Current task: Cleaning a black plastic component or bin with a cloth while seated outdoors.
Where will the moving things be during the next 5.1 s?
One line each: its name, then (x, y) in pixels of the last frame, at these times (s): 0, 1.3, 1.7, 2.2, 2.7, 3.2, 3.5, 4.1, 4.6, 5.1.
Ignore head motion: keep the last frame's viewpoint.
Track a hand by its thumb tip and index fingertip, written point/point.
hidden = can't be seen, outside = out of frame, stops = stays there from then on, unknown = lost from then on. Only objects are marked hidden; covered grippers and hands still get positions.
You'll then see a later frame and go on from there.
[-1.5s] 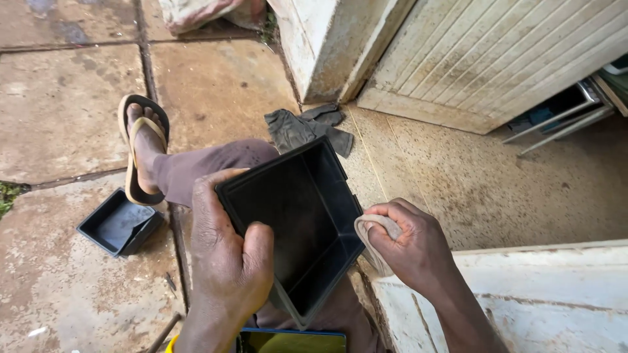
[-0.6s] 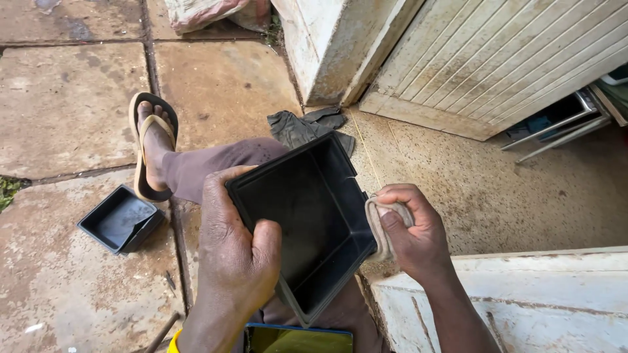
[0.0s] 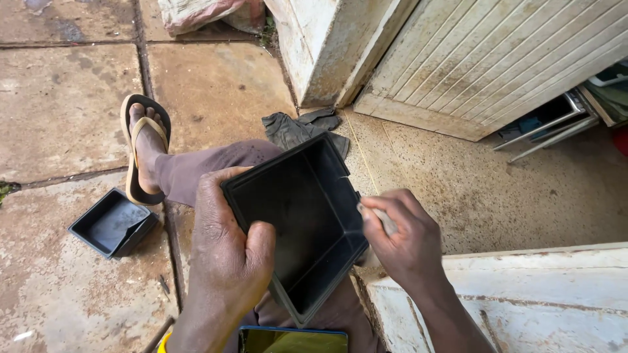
black plastic bin with notched rim: (296, 226) (301, 226) (300, 230) (302, 226) (300, 222) (299, 228) (303, 220) stops
beige cleaning cloth: (381, 224) (378, 248) (381, 223) (404, 271) (374, 271) (372, 278) (365, 258) (359, 257) (360, 252) (376, 253)
left hand: (256, 224)/(248, 174) (258, 222)/(247, 172) (261, 224)/(249, 175) (258, 230)/(250, 178) (261, 235)/(250, 179) (257, 232)/(250, 181) (255, 223)/(252, 176) (250, 217)/(246, 175) stops
right hand: (368, 214)/(367, 199) (363, 196)/(368, 181) (370, 214)/(375, 211) (394, 250)/(393, 242) (365, 262)/(365, 251) (364, 276)/(354, 261) (301, 331)/(291, 312) (291, 331)/(289, 309) (293, 325)/(292, 306) (332, 306)/(322, 294)

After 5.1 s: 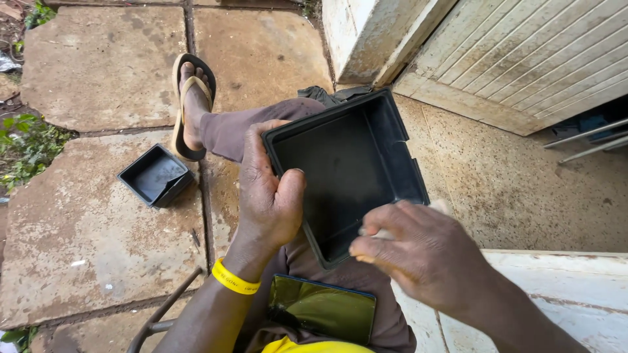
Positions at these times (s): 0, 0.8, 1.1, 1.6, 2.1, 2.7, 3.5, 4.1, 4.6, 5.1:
black plastic bin with notched rim: (345, 175) (348, 177) (352, 176) (361, 176) (353, 172) (347, 176) (343, 168) (349, 186) stops
beige cleaning cloth: (417, 218) (423, 238) (484, 216) (430, 218) (420, 288) (423, 169) (395, 175) (348, 166) (342, 211) (381, 176)
left hand: (294, 171)/(293, 127) (293, 174)/(299, 127) (301, 176)/(305, 127) (320, 186)/(318, 134) (306, 183)/(303, 134) (306, 160)/(302, 126) (293, 149)/(296, 128) (310, 155)/(308, 129) (306, 157)/(309, 134) (293, 147)/(303, 128)
right hand: (367, 264)/(359, 250) (432, 229)/(419, 215) (467, 208)/(489, 177) (350, 230)/(357, 228) (415, 288)/(404, 300) (470, 145)/(435, 134) (338, 235)/(328, 223) (328, 183)/(353, 129) (339, 207)/(376, 203) (320, 207)/(320, 169)

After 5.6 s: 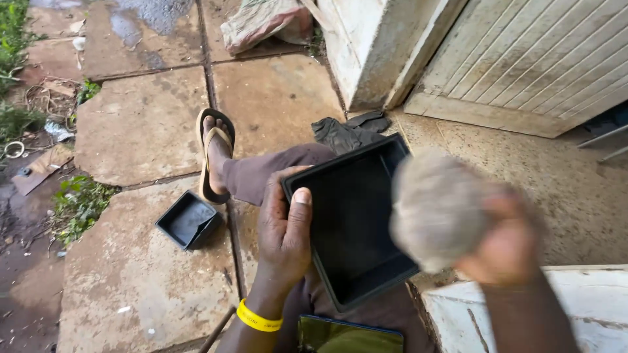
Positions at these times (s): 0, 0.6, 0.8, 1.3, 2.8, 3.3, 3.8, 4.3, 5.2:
black plastic bin with notched rim: (353, 221) (352, 221) (349, 224) (325, 201) (286, 186) (241, 158) (247, 193) (261, 183) (282, 193)
beige cleaning cloth: (440, 209) (421, 176) (408, 145) (410, 246) (326, 130) (332, 195) (303, 155) (291, 157) (343, 181)
left hand: (301, 187)/(309, 170) (291, 189)/(300, 168) (280, 189)/(289, 176) (279, 193)/(241, 164) (297, 233)/(297, 200) (226, 201)/(246, 182) (182, 238)/(209, 200) (217, 242)/(232, 215) (223, 215)/(249, 193)
right hand: (497, 190)/(428, 167) (429, 183)/(414, 177) (416, 158)/(398, 149) (431, 240)/(408, 227) (303, 146)/(311, 130) (278, 255)/(275, 232) (295, 126)/(302, 109) (214, 240)/(201, 153) (349, 212)/(360, 161)

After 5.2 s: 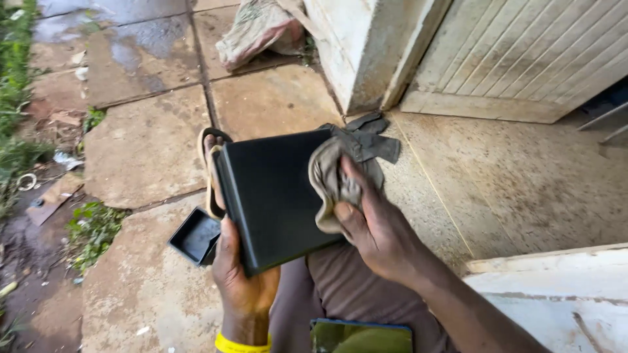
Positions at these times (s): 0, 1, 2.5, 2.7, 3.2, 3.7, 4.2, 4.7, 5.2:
black plastic bin with notched rim: (280, 201) (436, 170) hidden hidden hidden (388, 185) (379, 203) (450, 258) (450, 258)
beige cleaning cloth: (336, 184) (467, 259) hidden hidden hidden hidden (429, 298) (426, 275) (442, 259)
black plastic bin: (195, 236) (195, 236) (195, 236) (195, 236) (265, 207) (238, 237) (223, 245) (219, 250) (212, 229)
flat black plastic lid: (203, 241) (203, 241) (203, 241) (203, 241) (271, 210) (257, 230) (244, 248) (232, 266) (256, 245)
left hand: (226, 226)/(249, 203) (350, 196)/(351, 171) (258, 245)/(256, 244) (263, 236)/(259, 229) (266, 245)/(263, 243) (234, 264)/(232, 269) (224, 274)/(222, 271) (211, 276)/(207, 276) (177, 252)/(186, 249)
right hand: (343, 213)/(350, 164) (466, 223)/(453, 213) (429, 248)/(431, 248) (426, 245)/(429, 245) (397, 214)/(404, 215) (417, 249)/(422, 248) (416, 274)/(421, 264) (427, 257)/(430, 256) (448, 235)/(447, 237)

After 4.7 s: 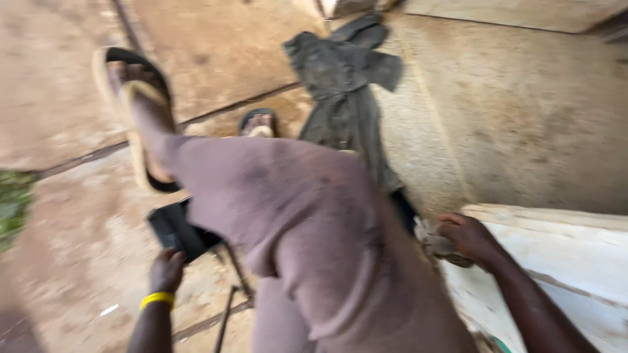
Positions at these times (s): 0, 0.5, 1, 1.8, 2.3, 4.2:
beige cleaning cloth: (437, 245) (467, 245) (555, 271) hidden outside hidden
black plastic bin: (182, 231) (163, 236) (174, 216) outside (338, 320) (277, 203)
flat black plastic lid: (204, 235) (230, 224) (255, 232) stops
left hand: (181, 252)/(176, 249) (121, 263)/(133, 255) (59, 301)/(98, 252) outside outside/(324, 294) outside
right hand: (440, 228)/(441, 220) (480, 218)/(475, 215) outside/(609, 224) unknown

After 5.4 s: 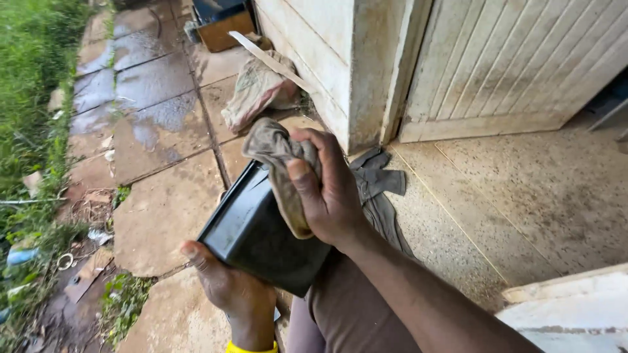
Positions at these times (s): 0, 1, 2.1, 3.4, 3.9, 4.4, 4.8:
beige cleaning cloth: (283, 172) (267, 238) (283, 210) (354, 245) (355, 244) (320, 185) (347, 243)
black plastic bin: (265, 233) (244, 199) (258, 244) (277, 255) (287, 254) (287, 254) (286, 263)
left hand: (183, 244)/(221, 211) (179, 260)/(222, 237) (185, 247)/(229, 220) (206, 224)/(241, 217) (236, 224)/(244, 228) (238, 223)/(250, 223) (236, 228)/(250, 231)
right hand: (298, 160)/(302, 137) (243, 309)/(218, 268) (307, 225)/(291, 196) (350, 226)/(337, 218) (348, 234)/(344, 226) (320, 192)/(328, 190) (348, 243)/(340, 234)

